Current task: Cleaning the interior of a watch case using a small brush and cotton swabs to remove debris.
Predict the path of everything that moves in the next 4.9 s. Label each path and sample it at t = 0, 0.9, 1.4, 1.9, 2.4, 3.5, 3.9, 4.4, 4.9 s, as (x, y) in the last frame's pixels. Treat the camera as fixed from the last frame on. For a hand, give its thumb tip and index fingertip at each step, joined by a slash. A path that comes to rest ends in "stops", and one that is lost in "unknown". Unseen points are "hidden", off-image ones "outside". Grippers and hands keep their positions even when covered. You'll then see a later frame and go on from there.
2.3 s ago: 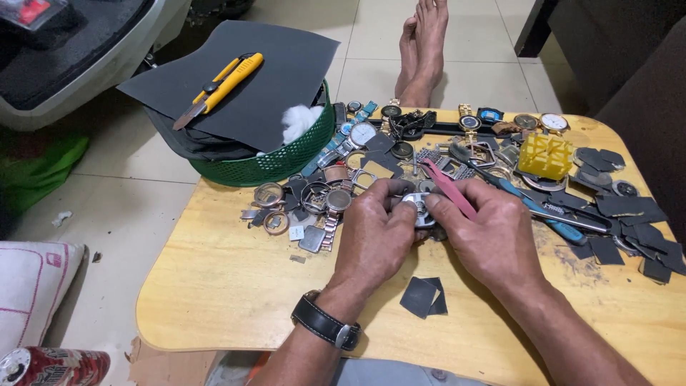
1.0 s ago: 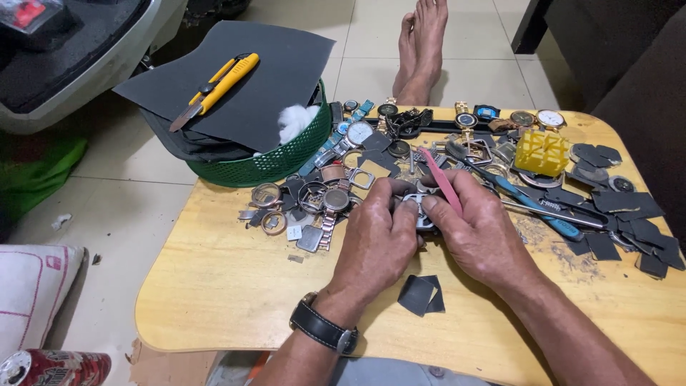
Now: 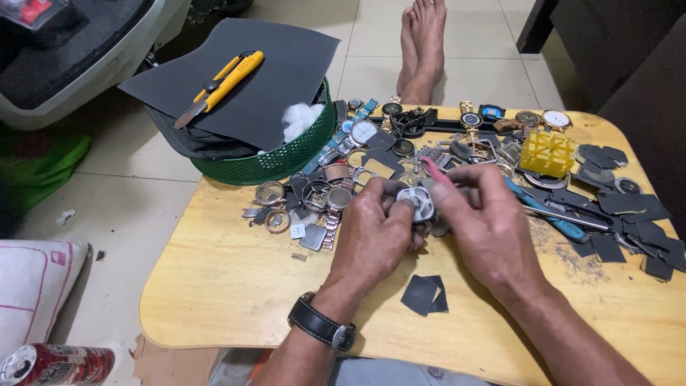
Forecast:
silver watch case: (416, 204) (411, 200) (409, 198) (407, 198) (409, 202) (413, 200) (407, 200) (409, 200) (427, 217)
pink tweezers: (437, 175) (440, 208) (434, 207) (433, 209) (435, 207) (437, 209) (431, 208) (458, 195) (458, 191)
left hand: (401, 207)/(409, 195) (405, 202)/(405, 189) (404, 200)/(399, 188) (402, 200)/(399, 189) (402, 204)/(402, 193) (403, 200)/(402, 190) (398, 200)/(400, 192) (398, 201)/(398, 189) (418, 209)/(429, 202)
right hand: (434, 188)/(445, 181) (454, 223)/(451, 209) (446, 222)/(446, 213) (439, 223)/(436, 216) (452, 224)/(441, 209) (451, 227)/(453, 215) (444, 224)/(437, 226) (444, 206)/(460, 183) (428, 202)/(431, 198)

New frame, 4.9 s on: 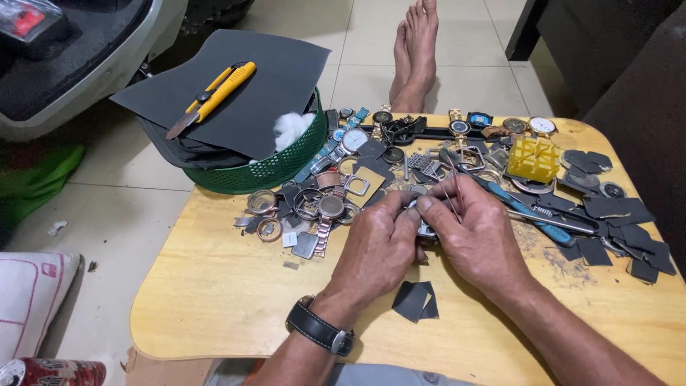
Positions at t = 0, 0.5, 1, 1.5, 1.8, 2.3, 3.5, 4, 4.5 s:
silver watch case: (423, 221) (426, 216) (422, 214) (424, 211) (425, 209) (423, 217) (423, 213) (420, 205) (416, 203)
pink tweezers: (454, 195) (462, 187) (457, 186) (457, 184) (464, 185) (460, 187) (463, 188) (468, 183) (451, 194)
left hand: (415, 214)/(425, 206) (413, 212)/(424, 199) (402, 208)/(418, 198) (414, 217)/(425, 190) (413, 209)/(418, 192) (401, 206)/(415, 214) (408, 214)/(417, 207) (403, 205)/(413, 199) (398, 204)/(408, 197)
right hand: (425, 206)/(427, 203) (433, 203)/(427, 194) (429, 197)/(431, 189) (433, 193)/(430, 190) (429, 202)/(425, 189) (422, 205)/(430, 191) (427, 202)/(433, 186) (430, 201)/(433, 183) (447, 207)/(442, 186)

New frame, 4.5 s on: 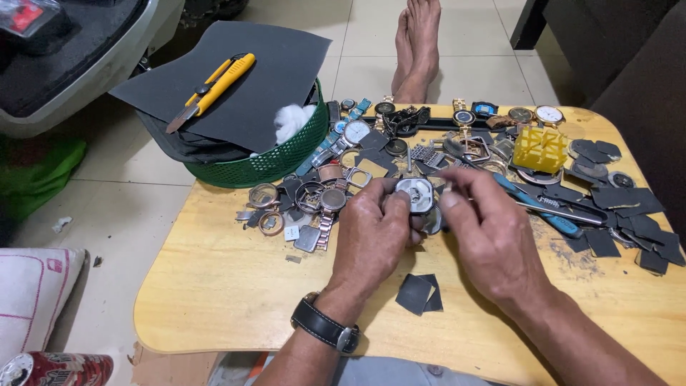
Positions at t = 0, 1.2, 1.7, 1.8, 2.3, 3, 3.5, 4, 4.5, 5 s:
silver watch case: (415, 196) (413, 210) (413, 209) (414, 208) (424, 211) (422, 211) (423, 212) (414, 201) (417, 203) (419, 211)
pink tweezers: (450, 187) (433, 214) (438, 212) (438, 211) (455, 192) (454, 185) (454, 183) (454, 181) (455, 179) (451, 185)
left hand: (397, 197)/(407, 190) (399, 204)/(404, 189) (396, 203)/(403, 194) (396, 204)/(404, 199) (408, 206)/(415, 194) (410, 203)/(413, 209) (410, 203)/(413, 206) (402, 194)/(403, 191) (400, 197)/(407, 196) (403, 200)/(410, 207)
right hand: (446, 199)/(441, 178) (446, 231)/(438, 214) (453, 227)/(448, 208) (453, 228)/(448, 208) (434, 212)/(438, 202) (432, 210)/(429, 203) (431, 203)/(427, 199) (430, 203)/(433, 180) (431, 206)/(431, 180) (429, 201)/(430, 193)

